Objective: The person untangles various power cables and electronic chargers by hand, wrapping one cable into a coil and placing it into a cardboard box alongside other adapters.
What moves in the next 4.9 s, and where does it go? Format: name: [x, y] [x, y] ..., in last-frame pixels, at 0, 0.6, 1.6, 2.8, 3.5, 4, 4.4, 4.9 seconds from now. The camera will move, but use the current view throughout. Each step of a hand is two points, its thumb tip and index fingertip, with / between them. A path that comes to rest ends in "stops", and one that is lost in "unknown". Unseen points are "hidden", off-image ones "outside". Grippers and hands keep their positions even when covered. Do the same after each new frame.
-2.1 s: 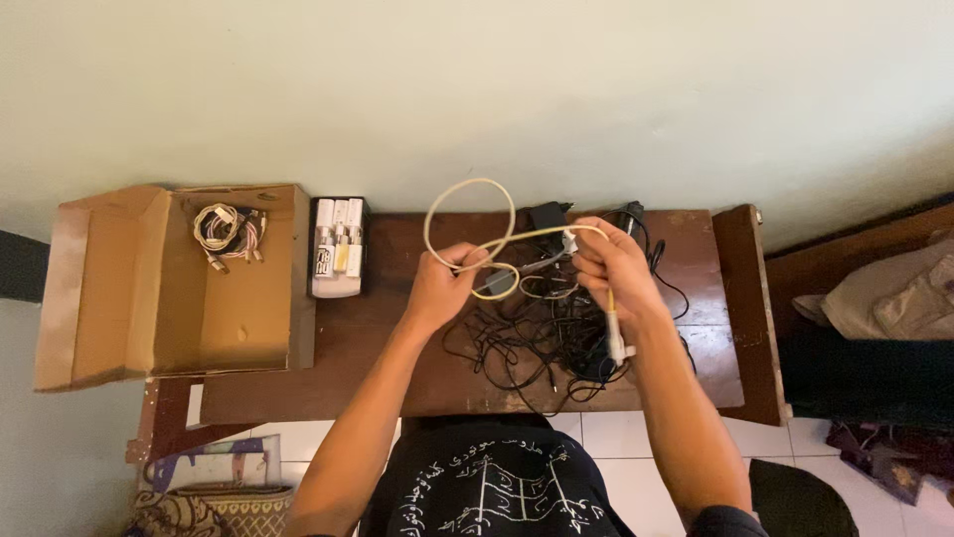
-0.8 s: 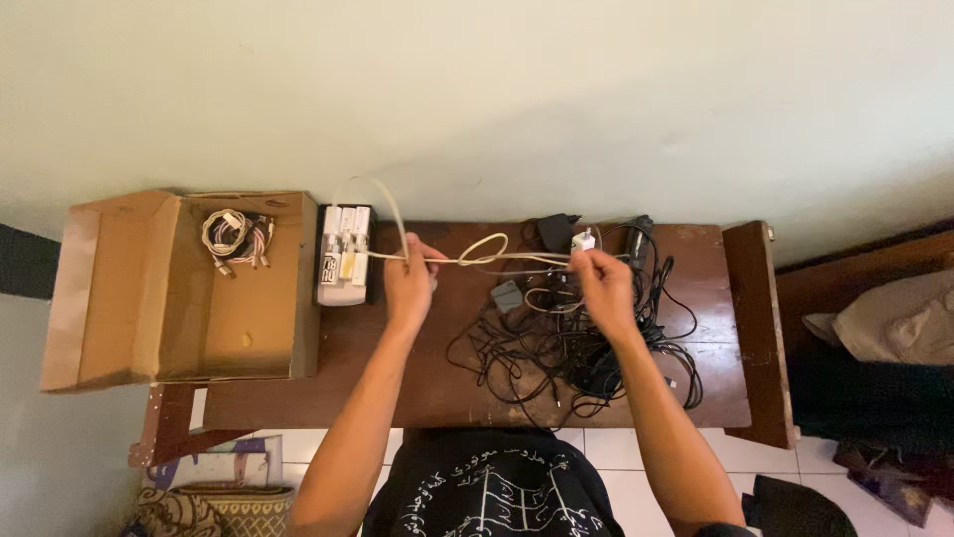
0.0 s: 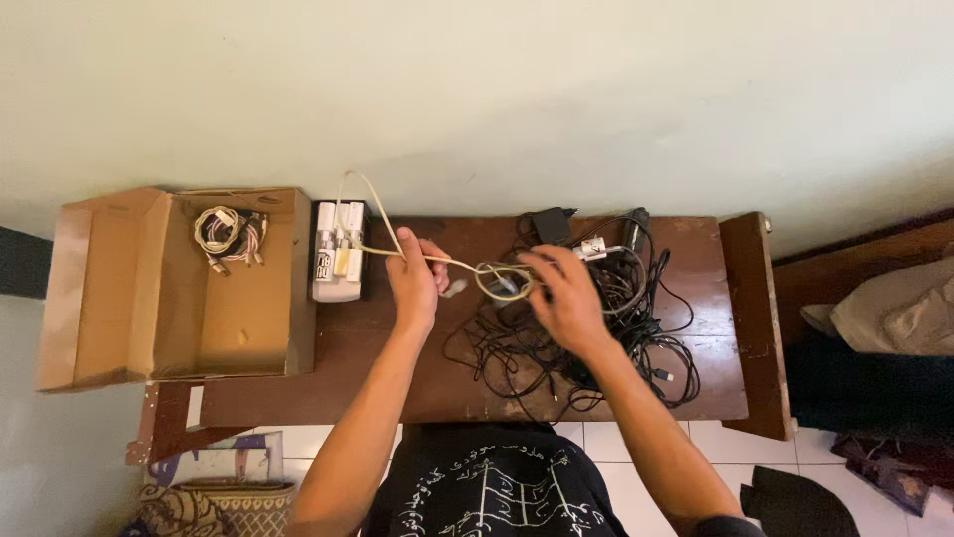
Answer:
cream white cable: [444, 261] [420, 255] [495, 261] [444, 246] [363, 230] [421, 261] [458, 301] [418, 275]
left hand: [402, 228]/[438, 262] [350, 223]/[388, 250] [474, 265]/[497, 271] [392, 238]/[440, 255] [274, 258]/[332, 250] [379, 251]/[421, 272] [441, 270]/[463, 313] [296, 265]/[332, 287]
right hand: [537, 288]/[528, 261] [550, 303]/[567, 292] [591, 255]/[587, 240] [583, 242]/[568, 239] [635, 248]/[627, 259] [572, 275]/[590, 246] [509, 267]/[507, 247] [558, 235]/[554, 235]

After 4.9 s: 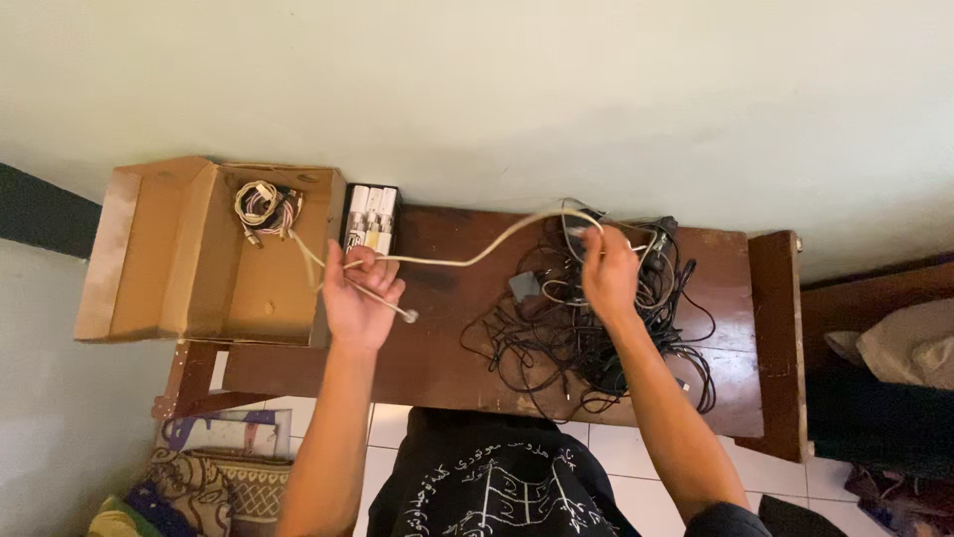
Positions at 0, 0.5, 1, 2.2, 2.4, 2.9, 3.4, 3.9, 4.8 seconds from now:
cream white cable: [447, 263] [463, 249] [473, 275] [493, 250] [488, 249] [498, 263] [510, 290] [488, 272] [487, 271]
left hand: [330, 241]/[364, 266] [413, 250]/[448, 251] [500, 299]/[506, 321] [426, 243]/[450, 260] [420, 234]/[440, 241] [494, 266]/[513, 254] [497, 286]/[481, 322] [450, 242]/[457, 276] [479, 245]/[489, 266]
right hand: [589, 234]/[585, 235] [495, 315]/[505, 277] [493, 334]/[486, 327] [532, 262]/[528, 259] [531, 280]/[527, 276] [501, 311]/[501, 304] [526, 276]/[525, 270] [509, 290]/[496, 267] [500, 285]/[506, 272]

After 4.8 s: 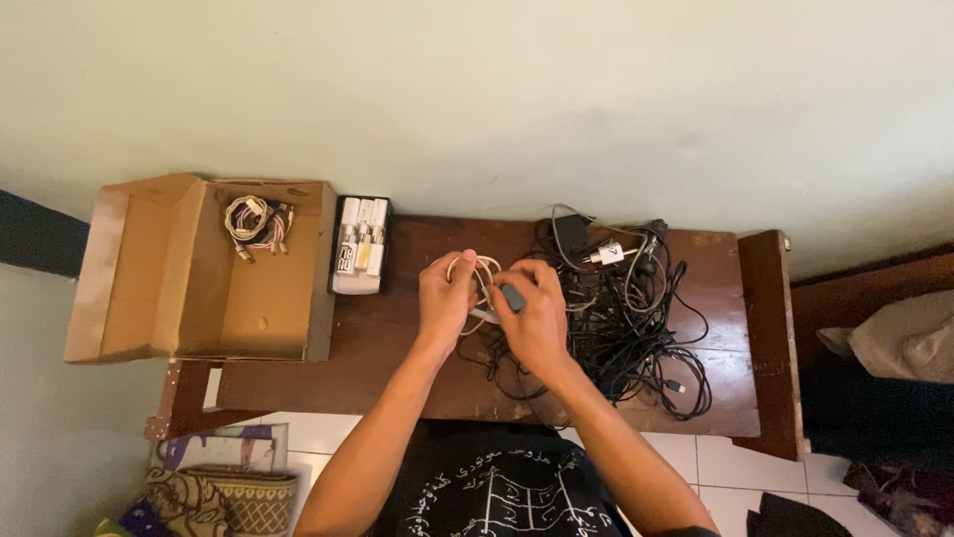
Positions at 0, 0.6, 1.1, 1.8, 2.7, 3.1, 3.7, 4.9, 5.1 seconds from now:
cream white cable: [480, 279] [478, 275] [496, 271] [505, 270] [525, 263] [515, 274] [521, 272] [507, 248] [510, 257]
left hand: [472, 253]/[482, 273] [444, 251]/[448, 257] [437, 244]/[443, 251] [428, 245]/[429, 252] [445, 247]/[456, 266] [471, 249]/[481, 274] [485, 250]/[493, 267] [453, 242]/[467, 261] [457, 242]/[471, 262]
right hand: [493, 293]/[499, 279] [528, 296]/[528, 292] [607, 246]/[612, 249] [636, 238]/[641, 253] [553, 272]/[564, 240] [517, 273]/[512, 256] [509, 288]/[489, 271] [493, 292]/[494, 260] [478, 300]/[479, 272]

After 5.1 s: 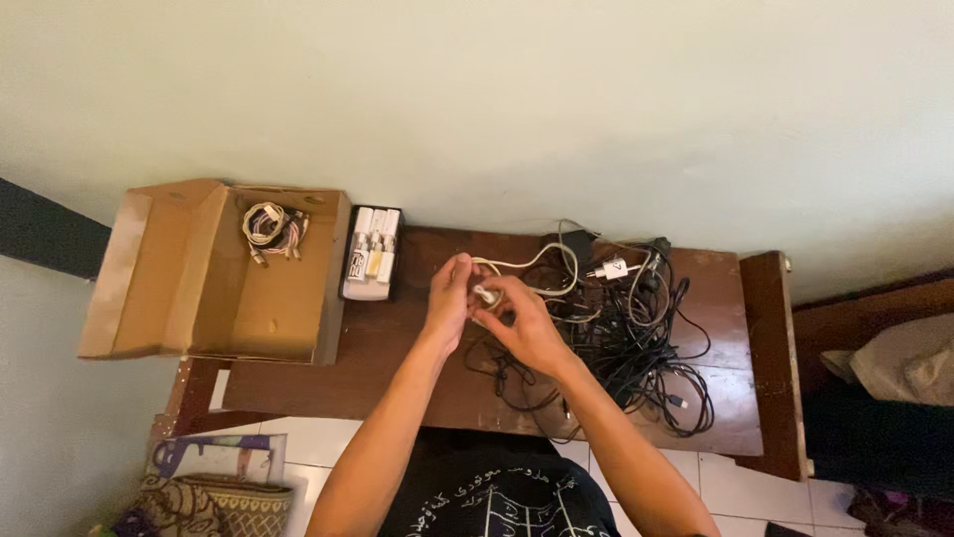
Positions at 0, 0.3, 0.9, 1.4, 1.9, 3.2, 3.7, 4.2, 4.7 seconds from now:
cream white cable: [514, 272] [475, 263] [457, 275] [452, 266] [445, 285] [529, 271] [527, 267] [509, 267] [491, 285]
left hand: [463, 256]/[476, 276] [425, 241]/[440, 258] [349, 233]/[370, 246] [325, 237]/[350, 247] [363, 235]/[383, 252] [470, 274]/[478, 278] [482, 283]/[502, 280] [487, 293]/[502, 285] [478, 273]/[484, 273]
right hand: [481, 312]/[483, 285] [533, 291]/[526, 285] [709, 341]/[704, 341] [729, 353]/[720, 351] [581, 330]/[563, 317] [508, 278]/[509, 267] [501, 288]/[520, 277] [502, 292]/[502, 275] [494, 311]/[488, 294]

